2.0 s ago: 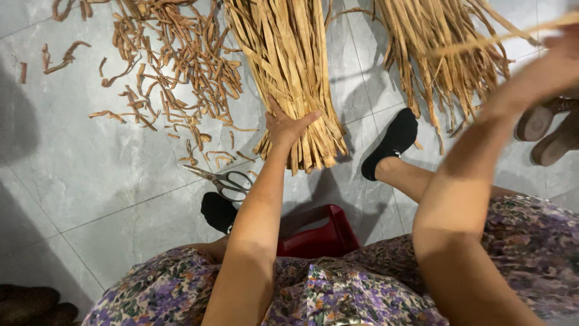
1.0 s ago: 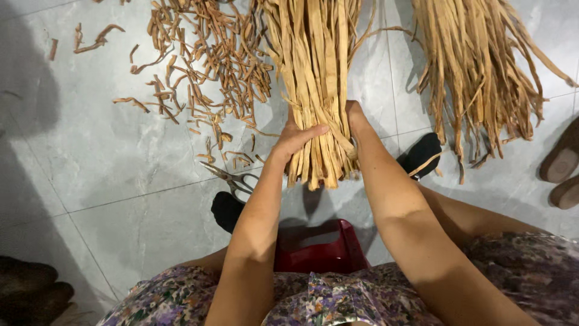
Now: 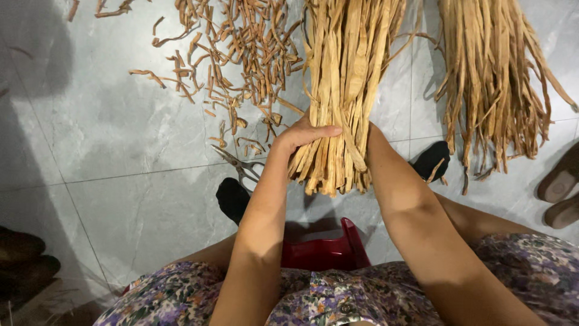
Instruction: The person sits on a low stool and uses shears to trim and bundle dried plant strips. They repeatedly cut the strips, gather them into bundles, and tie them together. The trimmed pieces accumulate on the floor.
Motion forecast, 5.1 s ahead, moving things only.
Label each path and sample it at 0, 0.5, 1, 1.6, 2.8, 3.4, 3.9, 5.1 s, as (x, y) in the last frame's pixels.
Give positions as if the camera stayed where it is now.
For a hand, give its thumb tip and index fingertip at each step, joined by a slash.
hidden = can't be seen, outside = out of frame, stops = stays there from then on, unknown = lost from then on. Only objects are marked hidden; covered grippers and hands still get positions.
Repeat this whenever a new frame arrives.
bundle of trimmed dried plant strips: (346, 59) (343, 64) (337, 60) (332, 49) hidden outside outside outside
dried plant tying strip: (434, 172) (416, 156) (367, 143) hidden outside outside hidden outside
left hand: (338, 133)/(327, 98) (331, 134)/(315, 112) (331, 132)/(291, 94) (326, 128)/(299, 104) outside outside (346, 296)/(343, 289) (364, 321)/(363, 317)
right hand: (329, 98)/(317, 104) (335, 125)/(335, 131) (355, 132)/(348, 134) (295, 114)/(292, 109) unknown

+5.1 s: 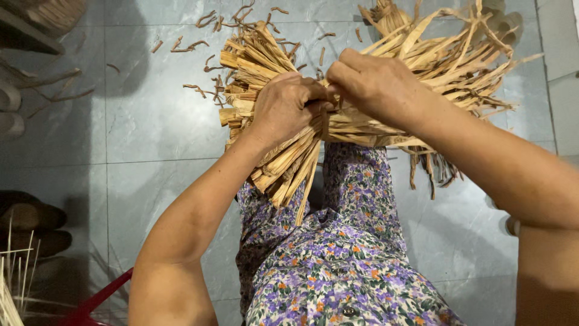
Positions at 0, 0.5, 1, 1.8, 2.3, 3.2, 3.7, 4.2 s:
bundle of trimmed dried plant strips: (385, 104) (382, 89) (385, 92) (380, 92) (382, 94) (380, 91) (364, 102) (268, 49)
left hand: (326, 107)/(325, 100) (318, 113)/(328, 103) (303, 105)/(328, 56) (302, 106)/(323, 62) (308, 106)/(319, 56) (319, 102)/(314, 85) (247, 190)/(229, 168) (281, 136)/(247, 90)
right hand: (335, 93)/(343, 82) (330, 126)/(332, 126) (332, 93)/(338, 85) (334, 100)/(337, 99) (325, 95)/(327, 84) (322, 148)/(312, 63) (319, 138)/(302, 75) (298, 49)/outside

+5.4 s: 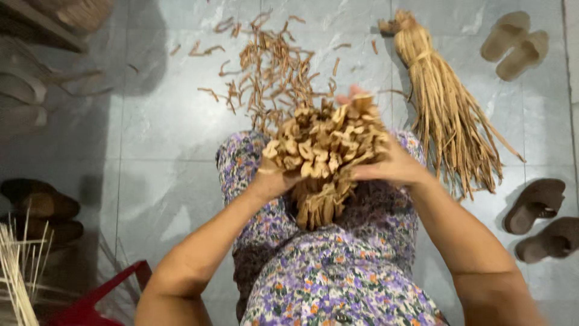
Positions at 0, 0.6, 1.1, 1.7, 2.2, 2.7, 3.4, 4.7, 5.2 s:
bundle of trimmed dried plant strips: (324, 158) (337, 155) (343, 156) (338, 172) (329, 177) (327, 176) (329, 171) (339, 162) (343, 166)
dried plant tying strip: hidden hidden hidden hidden hidden hidden hidden (382, 117) (335, 115)
left hand: (315, 170)/(310, 134) (344, 214)/(304, 104) (346, 189)/(320, 111) (324, 223)/(313, 113) (338, 192)/(332, 133) (337, 194)/(336, 116) (339, 193)/(340, 120) (338, 189)/(340, 113) (335, 195)/(341, 117)
right hand: (356, 180)/(358, 91) (336, 195)/(342, 91) (335, 195)/(341, 109) (322, 211)/(331, 157) (313, 170)/(329, 164) (320, 158)/(333, 155) (341, 163)/(350, 154) (399, 96)/(395, 97) (465, 58)/(463, 51)

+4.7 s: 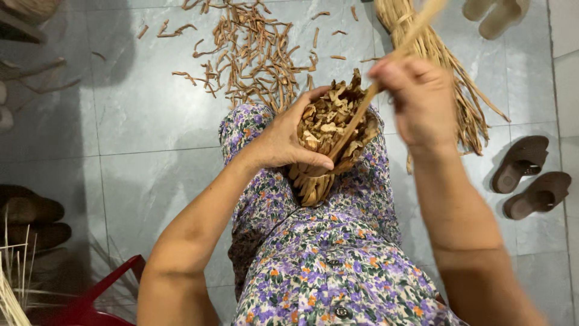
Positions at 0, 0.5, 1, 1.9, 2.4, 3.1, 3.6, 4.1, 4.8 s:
bundle of trimmed dried plant strips: (330, 140) (334, 144) (327, 140) (335, 136) (335, 136) (335, 136) (335, 136) (337, 165) (336, 169)
dried plant tying strip: (373, 91) (323, 91) (285, 91) (290, 145) (293, 124) (330, 160) (297, 175) (308, 174) (310, 192)
left hand: (330, 170)/(328, 89) (328, 176)/(330, 93) (317, 169)/(297, 91) (312, 195)/(312, 186) (319, 175)/(343, 169) (299, 165)/(310, 166) (260, 190)/(280, 204) (278, 212)/(271, 244) (237, 173)/(244, 211)
right hand: (390, 66)/(385, 68) (458, 23)/(455, 16) (314, 94)/(308, 89) (385, 177)/(383, 165) (344, 160)/(357, 147) (324, 208)/(319, 195) (396, 175)/(385, 198) (395, 266)/(408, 267) (459, 188)/(452, 220)

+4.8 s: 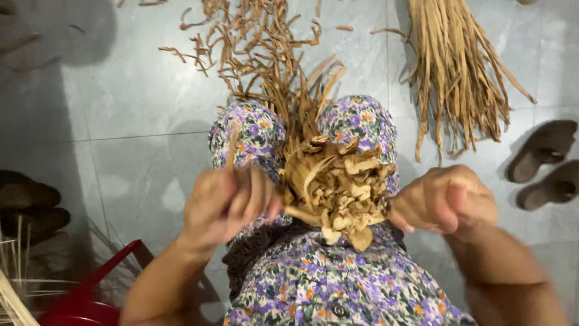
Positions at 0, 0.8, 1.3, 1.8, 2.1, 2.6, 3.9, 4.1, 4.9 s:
bundle of trimmed dried plant strips: (330, 177) (326, 188) (331, 189) (332, 196) (331, 202) (335, 200) (330, 211) (332, 209) (339, 216)
dried plant tying strip: (306, 195) (304, 177) (308, 190) (316, 190) (313, 203) (319, 198) (323, 198) (328, 194) (324, 206)
left hand: (229, 176)/(237, 214) (320, 146)/(331, 149) (348, 165)/(357, 164) (364, 164)/(371, 183) (361, 166)/(355, 178) (361, 163)/(371, 156) (349, 183)/(346, 174) (347, 188)/(344, 178) (363, 196)/(364, 192)
right hand: (465, 191)/(456, 223) (340, 152)/(326, 136) (344, 152)/(329, 131) (368, 152)/(360, 140) (366, 174)/(367, 158) (368, 166)/(378, 147) (361, 201)/(361, 193) (363, 179)/(360, 174) (368, 183)/(361, 173)

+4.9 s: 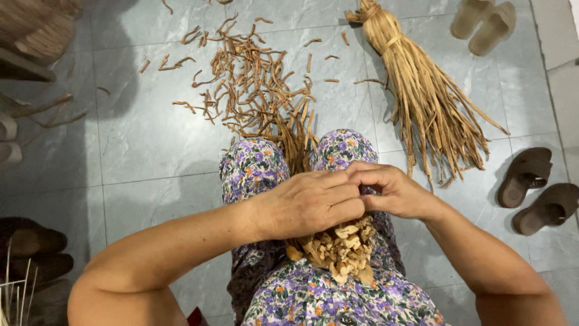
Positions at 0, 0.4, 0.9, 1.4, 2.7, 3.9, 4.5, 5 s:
bundle of trimmed dried plant strips: (327, 235) (327, 231) (319, 250) (319, 226) (187, 92) (104, 72) (126, 62) (129, 68)
dried plant tying strip: (316, 229) (314, 236) (334, 235) (325, 222) hidden hidden hidden hidden
metal shears: hidden hidden hidden hidden hidden (272, 173) (280, 178) (293, 99)
left hand: (349, 217)/(348, 212) (348, 207)/(339, 200) (331, 235)/(317, 225) (298, 244)/(317, 200) (68, 68)/(81, 53) (67, 63)/(29, 51) (101, 49)/(68, 46) (109, 49)/(69, 52)
right hand: (357, 207)/(350, 198) (363, 202)/(361, 195) (353, 239)/(358, 234) (370, 240)/(356, 215) (278, 106)/(277, 85) (280, 168)/(278, 153) (272, 171)/(278, 164) (307, 107)/(306, 110)

